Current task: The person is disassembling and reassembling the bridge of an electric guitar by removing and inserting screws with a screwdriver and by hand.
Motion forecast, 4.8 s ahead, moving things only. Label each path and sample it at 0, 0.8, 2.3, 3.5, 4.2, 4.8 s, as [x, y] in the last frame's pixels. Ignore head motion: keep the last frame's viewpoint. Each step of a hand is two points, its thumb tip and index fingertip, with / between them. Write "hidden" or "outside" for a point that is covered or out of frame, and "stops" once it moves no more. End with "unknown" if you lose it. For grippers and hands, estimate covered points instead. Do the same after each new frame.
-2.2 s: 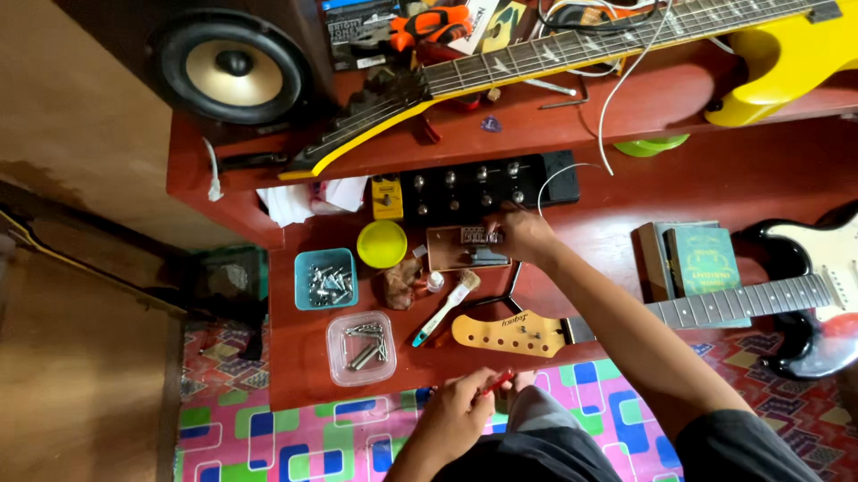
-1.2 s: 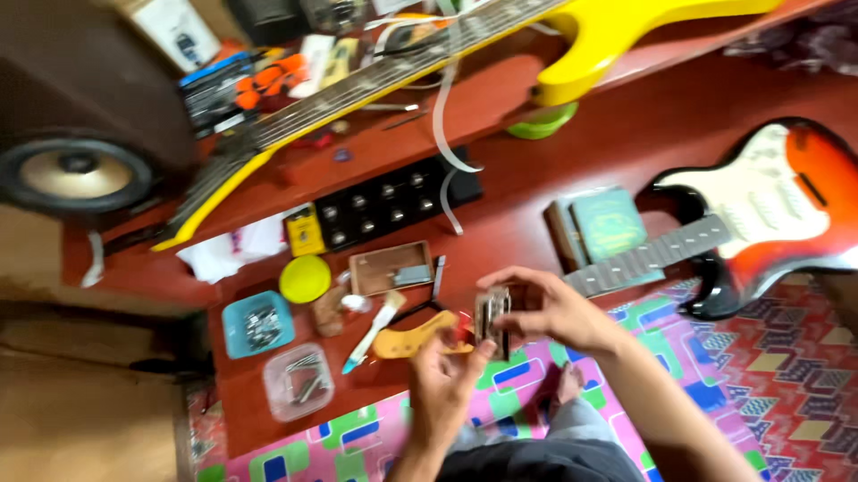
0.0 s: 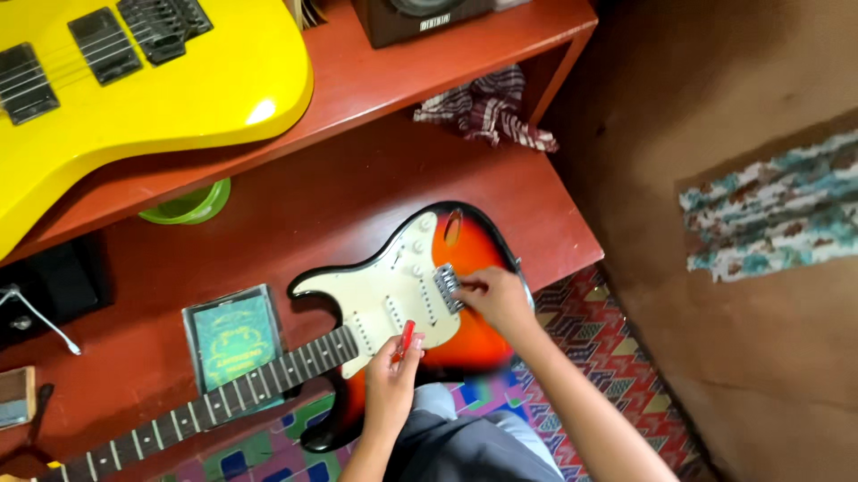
red-handled screwdriver: [405, 339] [399, 387] outside outside outside outside
left hand: [417, 340]/[424, 337] [392, 398]/[398, 380] outside outside outside outside
right hand: [455, 292]/[462, 281] [422, 398]/[411, 389] outside outside outside outside

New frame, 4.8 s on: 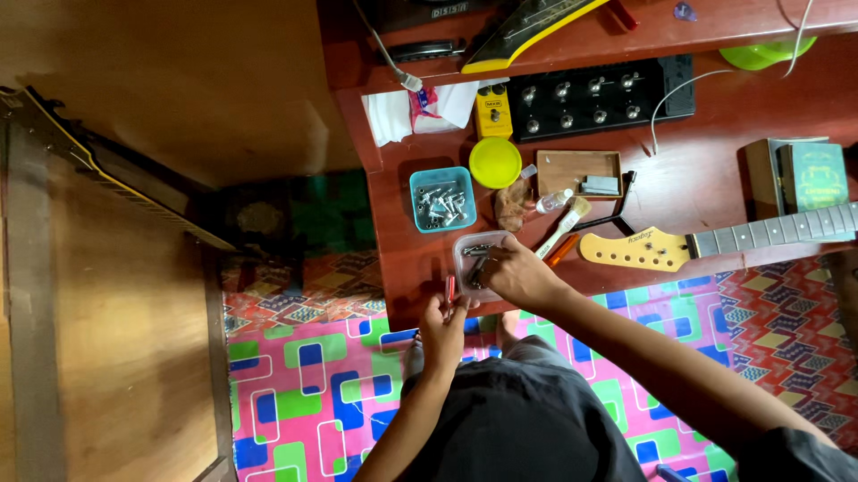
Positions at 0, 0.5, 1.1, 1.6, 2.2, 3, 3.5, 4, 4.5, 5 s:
red-handled screwdriver: [449, 289] [445, 290] [500, 192] [494, 153] [507, 150] [551, 155] [758, 154] [743, 160] [749, 161] [750, 153]
yellow grease jar: [495, 167] [495, 167] [495, 167] [499, 160] [504, 160] [552, 175] [753, 171] stops
round yellow lid: [495, 162] [495, 162] [495, 162] [501, 153] [507, 154] [558, 168] [760, 165] [752, 168] [760, 169] [761, 164]
bunch of small screws: hidden hidden hidden hidden hidden [653, 239] [733, 203] [791, 177] [834, 175] [826, 171]
left hand: [473, 297]/[465, 297] [464, 298]/[455, 301] [496, 201]/[492, 201] [498, 193]/[492, 128] [513, 180]/[495, 125] [563, 204]/[535, 132] [753, 198]/[737, 134] [761, 198]/[729, 148] [779, 195]/[734, 145] [779, 190]/[741, 142]
right hand: [483, 277]/[494, 283] [479, 275]/[485, 278] [491, 265]/[494, 271] [506, 267]/[511, 270] [524, 260]/[536, 261] [644, 255]/[641, 241] [802, 183]/[806, 180] [796, 188]/[801, 182] [835, 183]/[828, 176] [781, 195]/[768, 153]

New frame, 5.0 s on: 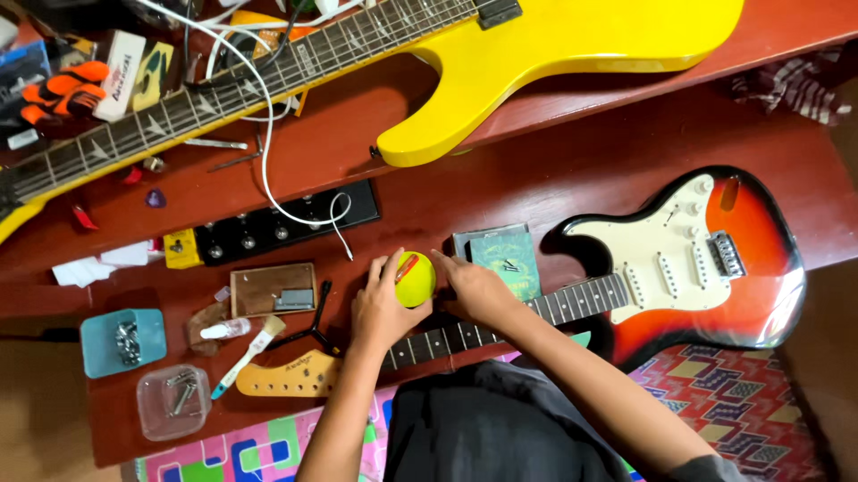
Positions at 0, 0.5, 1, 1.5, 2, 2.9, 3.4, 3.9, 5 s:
red-handled screwdriver: [405, 266] [388, 263] [373, 271] [359, 278] [347, 284] [352, 303] [352, 312] [343, 314] [692, 300]
round yellow lid: [413, 278] [397, 277] [375, 261] [371, 265] [377, 253] stops
single bridge screw: hidden hidden hidden hidden [520, 272] hidden hidden [405, 300] [749, 273]
left hand: [432, 305]/[402, 253] [410, 288]/[389, 251] [372, 250]/[387, 259] [351, 252]/[354, 269] [363, 283]/[346, 285] [357, 311]/[353, 310] [359, 319]/[353, 317] [346, 325]/[344, 320] [703, 310]/[687, 302]
right hand: [442, 306]/[432, 262] [415, 314]/[422, 270] [448, 301]/[429, 250] [532, 277]/[530, 265] [524, 280]/[525, 273] [415, 286]/[417, 282] [411, 285]/[414, 282] [412, 304]/[411, 304] [759, 280]/[755, 274]

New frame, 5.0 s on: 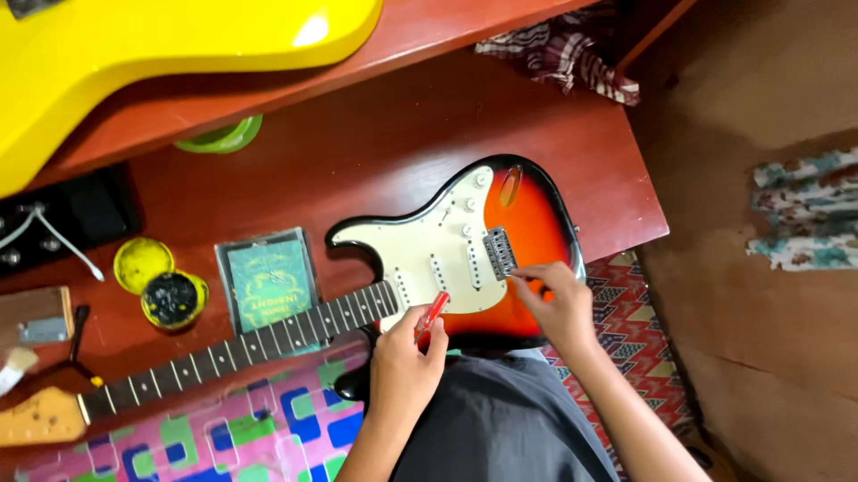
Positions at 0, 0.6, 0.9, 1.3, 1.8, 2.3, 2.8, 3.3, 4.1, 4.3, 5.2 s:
red-handled screwdriver: [433, 311] [445, 315] [450, 311] [469, 303] [566, 297] [564, 275] [567, 280] [559, 280] [546, 282] [536, 270] [532, 260]
left hand: [436, 323]/[434, 311] [453, 325]/[449, 318] [457, 320]/[451, 311] [459, 317]/[468, 296] [514, 306]/[509, 289] [497, 282]/[497, 278] [497, 281]/[498, 280] [495, 281]/[496, 279] [540, 288]/[549, 269] [546, 283]/[553, 261] [530, 280]/[536, 253]
right hand: [517, 280]/[516, 273] [505, 280]/[505, 273] [506, 283]/[504, 273] [503, 281]/[502, 274] [557, 302]/[542, 309] [558, 275]/[550, 267] [553, 280]/[547, 272] [545, 281]/[541, 272] [534, 283]/[541, 277] [542, 283]/[534, 269] [543, 287]/[550, 271]

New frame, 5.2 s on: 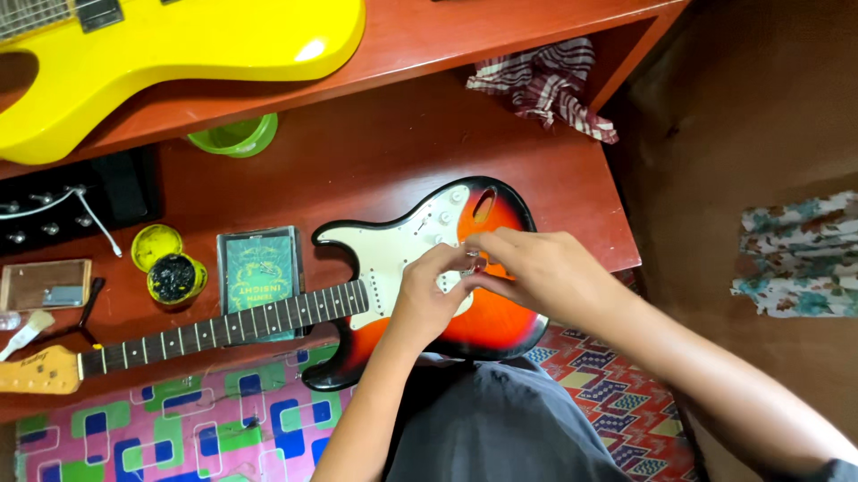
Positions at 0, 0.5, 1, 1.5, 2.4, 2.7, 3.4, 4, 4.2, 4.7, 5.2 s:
left hand: [476, 279]/[482, 253] [489, 281]/[497, 265] [483, 277]/[486, 260] [486, 280]/[488, 260] [484, 285]/[492, 268] [476, 276]/[487, 268] [478, 285]/[483, 277] [479, 274]/[489, 262] stops
right hand: [477, 279]/[485, 266] [495, 282]/[494, 274] [497, 273]/[496, 268] [488, 273]/[486, 262] [493, 277]/[498, 266] [497, 276]/[492, 265] [473, 288]/[495, 283] [498, 280]/[493, 265] [501, 272]/[503, 267] [509, 265]/[504, 258] [512, 268]/[504, 260]

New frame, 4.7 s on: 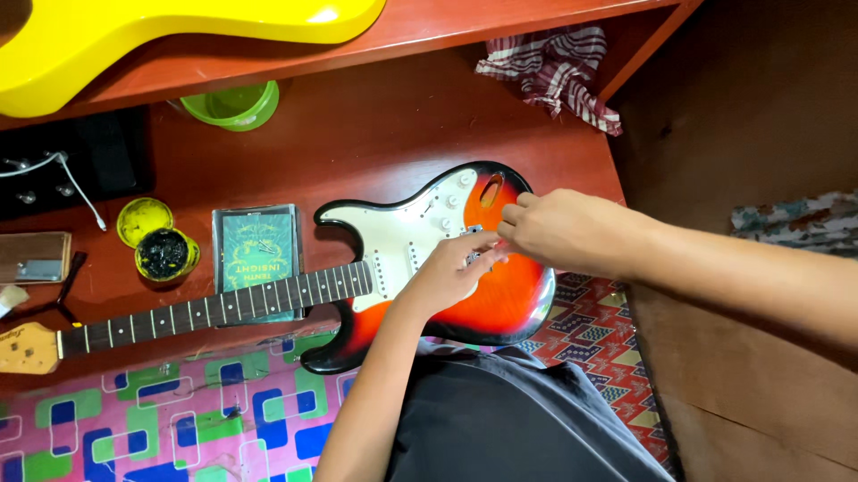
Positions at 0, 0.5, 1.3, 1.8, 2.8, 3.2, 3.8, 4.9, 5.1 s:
right hand: [527, 247]/[521, 240] [528, 251]/[520, 242] [500, 256]/[522, 241] [502, 258]/[527, 241] [499, 251]/[529, 252] [504, 249]/[511, 240] [520, 249]/[514, 249] [533, 251]/[516, 248] [511, 253]/[524, 245]

